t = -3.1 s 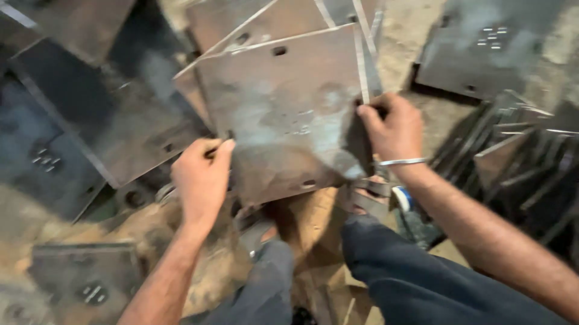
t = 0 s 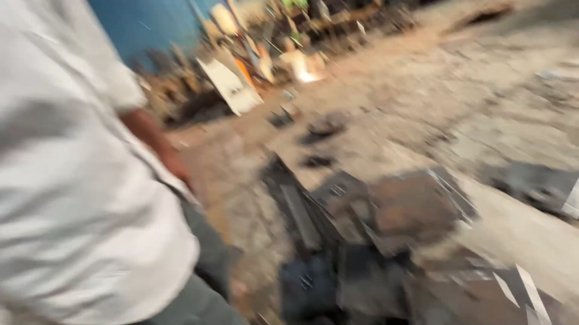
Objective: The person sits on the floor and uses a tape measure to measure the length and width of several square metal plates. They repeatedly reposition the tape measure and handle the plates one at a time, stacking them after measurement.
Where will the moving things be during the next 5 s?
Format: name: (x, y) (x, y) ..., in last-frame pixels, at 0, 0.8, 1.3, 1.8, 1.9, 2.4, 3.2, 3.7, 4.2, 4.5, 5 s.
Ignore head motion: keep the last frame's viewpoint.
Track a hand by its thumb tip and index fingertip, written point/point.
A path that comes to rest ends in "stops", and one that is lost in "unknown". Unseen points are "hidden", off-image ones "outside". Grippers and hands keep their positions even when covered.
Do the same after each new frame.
left hand: outside/(342, 322) outside outside/(378, 313) outside/(379, 316) outside/(379, 315) outside/(378, 321) outside (396, 271)/(393, 261) (403, 264)/(397, 259) stops
right hand: (469, 268)/(475, 270) outside outside outside outside outside outside (509, 317)/(516, 310) (501, 305)/(505, 297) (500, 305)/(506, 299) (499, 306)/(504, 293)

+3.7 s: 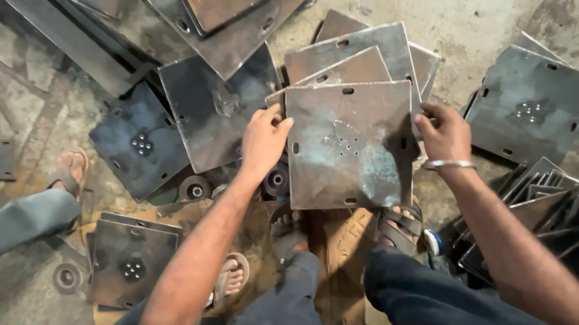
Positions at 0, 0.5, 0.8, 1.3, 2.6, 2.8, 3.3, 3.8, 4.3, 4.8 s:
left hand: (290, 121)/(283, 106) (298, 103)/(288, 98) (297, 103)/(289, 99) (297, 104)/(287, 95) (299, 215)/(288, 200) (300, 215)/(288, 204) (301, 211)/(286, 196) (333, 211)/(340, 195) (337, 209)/(345, 196) (342, 209)/(342, 199)
right hand: (417, 118)/(424, 106) (408, 102)/(411, 91) (406, 103)/(413, 92) (405, 104)/(410, 86) (396, 209)/(413, 185) (397, 209)/(412, 196) (396, 205)/(415, 185) (353, 95)/(349, 80) (343, 89)/(343, 80) (344, 87)/(348, 81)

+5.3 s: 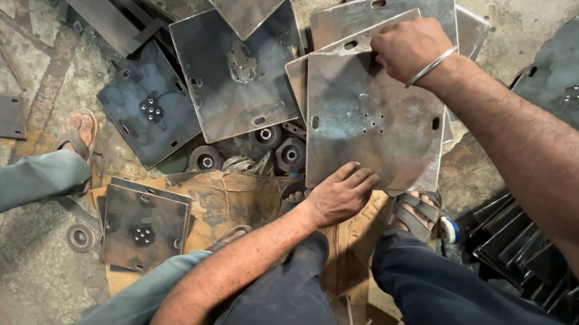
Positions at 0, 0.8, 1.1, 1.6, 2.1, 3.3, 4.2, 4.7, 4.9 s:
left hand: (363, 195)/(367, 183) (363, 196)/(368, 184) (363, 197)/(367, 185) (365, 197)/(370, 184) (314, 148)/(302, 126) (320, 147)/(310, 124) (333, 186)/(308, 151) (327, 188)/(309, 153) (323, 178)/(305, 141)
right hand: (381, 59)/(385, 53) (380, 61)/(385, 57) (380, 60)/(385, 56) (384, 65)/(392, 59) (445, 100)/(456, 85) (443, 143)/(441, 131) (439, 70)/(445, 55) (386, 61)/(392, 56) (403, 58)/(410, 51)

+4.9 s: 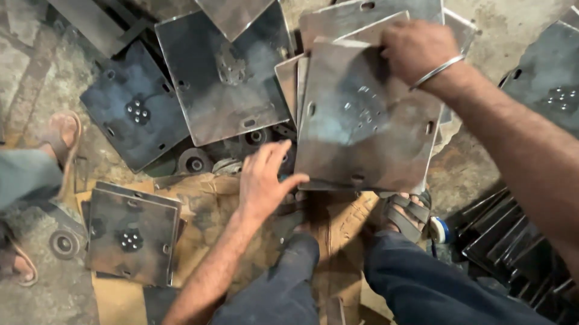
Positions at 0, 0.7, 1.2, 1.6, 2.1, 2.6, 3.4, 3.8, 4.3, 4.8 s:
rusty square metal plate with slots and holes: (367, 118) (370, 137) (362, 145) (358, 142) (359, 137) (360, 134) (365, 132) stops
left hand: (307, 181)/(288, 144) (317, 185)/(285, 147) (314, 213)/(289, 173) (307, 207)/(288, 174) (306, 204)/(288, 170) (307, 203)/(294, 186) (308, 199)/(295, 179) (307, 199)/(295, 183) (308, 199)/(294, 182) (302, 176)/(293, 156)
right hand: (386, 57)/(393, 50) (439, 136)/(450, 135) (397, 210)/(431, 164) (396, 211)/(430, 164) (398, 207)/(429, 160) (402, 204)/(428, 171) (404, 202)/(427, 174) (406, 202)/(426, 174) (402, 202)/(426, 171) (402, 195)/(432, 163)

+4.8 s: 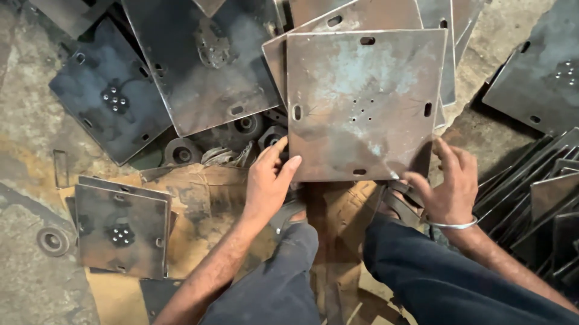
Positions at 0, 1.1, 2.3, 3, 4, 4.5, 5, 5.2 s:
rusty square metal plate with slots and holes: (363, 109) (353, 112) (327, 124) (322, 120) stops
blue and white tape measure: hidden hidden hidden hidden (359, 184) (457, 116) (450, 117) (448, 115)
left hand: (297, 159)/(287, 138) (281, 148)/(285, 134) (266, 147)/(275, 145) (228, 145)/(242, 145) (309, 182)/(310, 182) (247, 124)/(250, 119) stops
right hand: (403, 176)/(436, 141) (367, 163)/(393, 123) (392, 156)/(408, 119) (418, 224)/(431, 199) (354, 196)/(367, 176) (441, 113)/(451, 112) (432, 116)/(449, 113) (432, 113)/(448, 112)

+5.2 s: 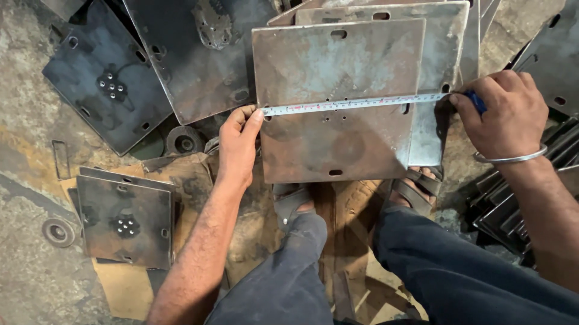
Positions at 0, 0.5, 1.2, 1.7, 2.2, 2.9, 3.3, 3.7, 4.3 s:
blue and white tape measure: (475, 102) (475, 103) (475, 104) (474, 105) (474, 106) (461, 119) (377, 190) (289, 177) (208, 154)
left hand: (260, 112)/(265, 110) (259, 113)/(265, 111) (257, 112)/(266, 110) (258, 112)/(266, 113) (258, 113)/(266, 112) (236, 106)/(240, 106) (366, 153)/(351, 107) (317, 172)/(314, 164) (229, 133)/(223, 136)
right hand: (455, 99)/(474, 98) (456, 98)/(473, 95) (455, 101)/(474, 97) (455, 101)/(472, 98) (455, 102)/(471, 99) (439, 117)/(449, 113) (374, 166)/(370, 162) (389, 141)/(382, 145) (414, 123)/(423, 112)

